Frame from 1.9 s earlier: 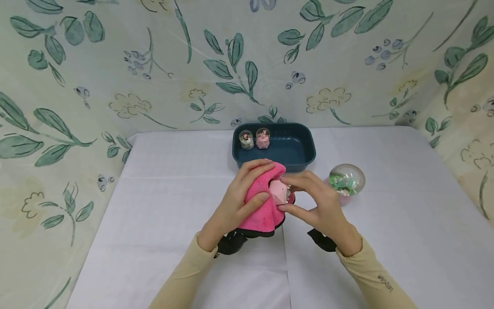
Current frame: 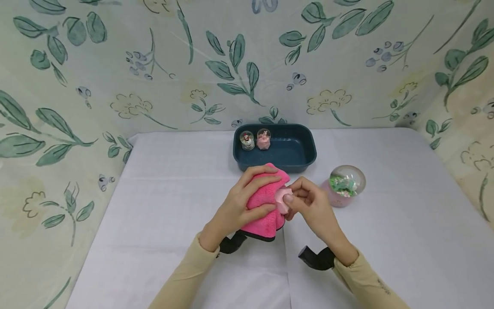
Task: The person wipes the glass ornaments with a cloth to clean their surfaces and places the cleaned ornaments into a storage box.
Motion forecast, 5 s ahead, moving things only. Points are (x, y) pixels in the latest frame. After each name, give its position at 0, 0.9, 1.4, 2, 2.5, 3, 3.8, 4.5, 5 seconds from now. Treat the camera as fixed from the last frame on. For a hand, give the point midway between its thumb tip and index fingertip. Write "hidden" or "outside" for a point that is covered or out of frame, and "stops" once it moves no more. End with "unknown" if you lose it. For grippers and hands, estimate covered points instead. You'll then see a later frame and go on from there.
pink cleaning cloth: (264, 203) (263, 201) (261, 203) (264, 200) (263, 199) (262, 201) (253, 195) stops
small snow globe with faceted pink base: (282, 198) (284, 195) (281, 195) (285, 197) (284, 192) (284, 197) (286, 188) (292, 189) (292, 186)
left hand: (281, 193) (284, 197) (280, 193) (285, 194) (284, 195) (282, 196) (265, 181) stops
right hand: (288, 196) (291, 192) (288, 197) (292, 193) (290, 192) (285, 195) (290, 189) stops

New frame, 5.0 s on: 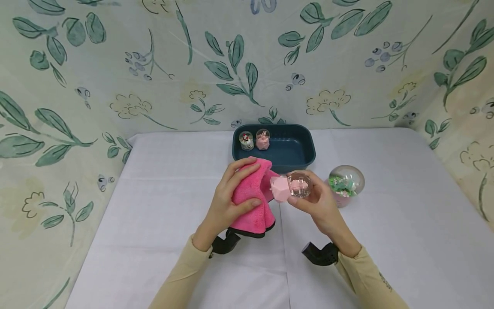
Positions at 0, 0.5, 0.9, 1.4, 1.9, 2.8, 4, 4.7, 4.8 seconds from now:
pink cleaning cloth: (252, 198) (254, 198) (255, 197) (263, 203) (269, 197) (268, 196) (262, 192) (266, 193) (266, 193)
left hand: (264, 183) (267, 184) (265, 182) (282, 189) (291, 195) (289, 193) (282, 186) (287, 188) (286, 188)
right hand: (292, 187) (296, 184) (294, 188) (289, 199) (293, 189) (294, 188) (287, 182) stops

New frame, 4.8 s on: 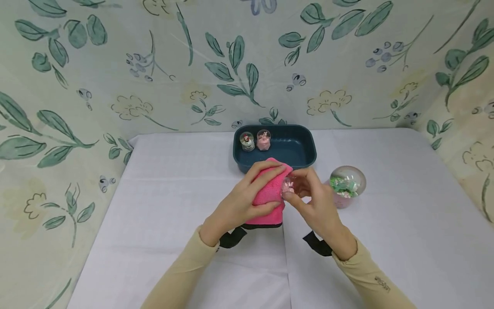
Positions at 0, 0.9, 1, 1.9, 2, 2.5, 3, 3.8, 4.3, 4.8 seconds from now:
pink cleaning cloth: (267, 194) (265, 194) (262, 194) (258, 193) (262, 194) (265, 196) (263, 198) (259, 195) (252, 195) (248, 195)
small snow globe with faceted pink base: (288, 186) (286, 186) (284, 185) (282, 184) (283, 186) (285, 187) (284, 189) (288, 181) (293, 175) (289, 159)
left hand: (286, 189) (283, 185) (281, 185) (278, 184) (281, 186) (284, 188) (282, 189) (274, 189) (267, 186) (264, 186)
right hand: (290, 185) (290, 183) (287, 187) (286, 187) (287, 188) (288, 184) (290, 191) (298, 177) (300, 166) (297, 150)

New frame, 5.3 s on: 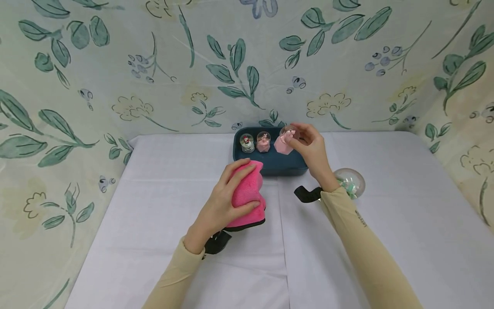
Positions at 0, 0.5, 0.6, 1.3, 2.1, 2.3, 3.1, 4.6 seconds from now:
right hand: (294, 131) (289, 126) (288, 126) (287, 132) (283, 135) (283, 135) (298, 127) (373, 183)

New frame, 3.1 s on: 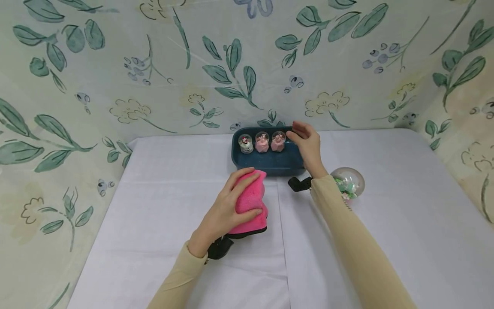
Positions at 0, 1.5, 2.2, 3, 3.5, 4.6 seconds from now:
pink cleaning cloth: (249, 203) (247, 204) (245, 204) (244, 205) (241, 204) (258, 189)
large snow globe with green figure and round pink base: (345, 187) (345, 187) (343, 188) (342, 187) (342, 172) (281, 189)
right hand: (295, 126) (372, 182) (351, 196) (345, 195) (342, 181) (294, 188)

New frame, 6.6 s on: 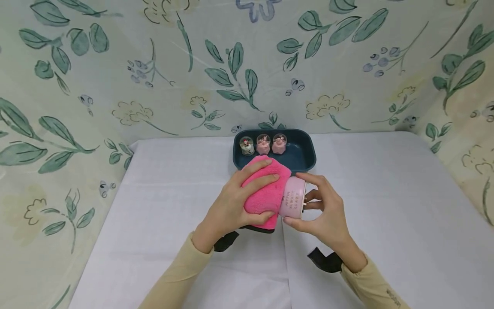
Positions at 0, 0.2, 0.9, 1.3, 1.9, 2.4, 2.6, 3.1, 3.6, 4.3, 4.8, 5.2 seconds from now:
left hand: (279, 196) (280, 199) (279, 192) (279, 192) (273, 190) (272, 188) (272, 187) (276, 191) (277, 189) (274, 187) (277, 189) (274, 186)

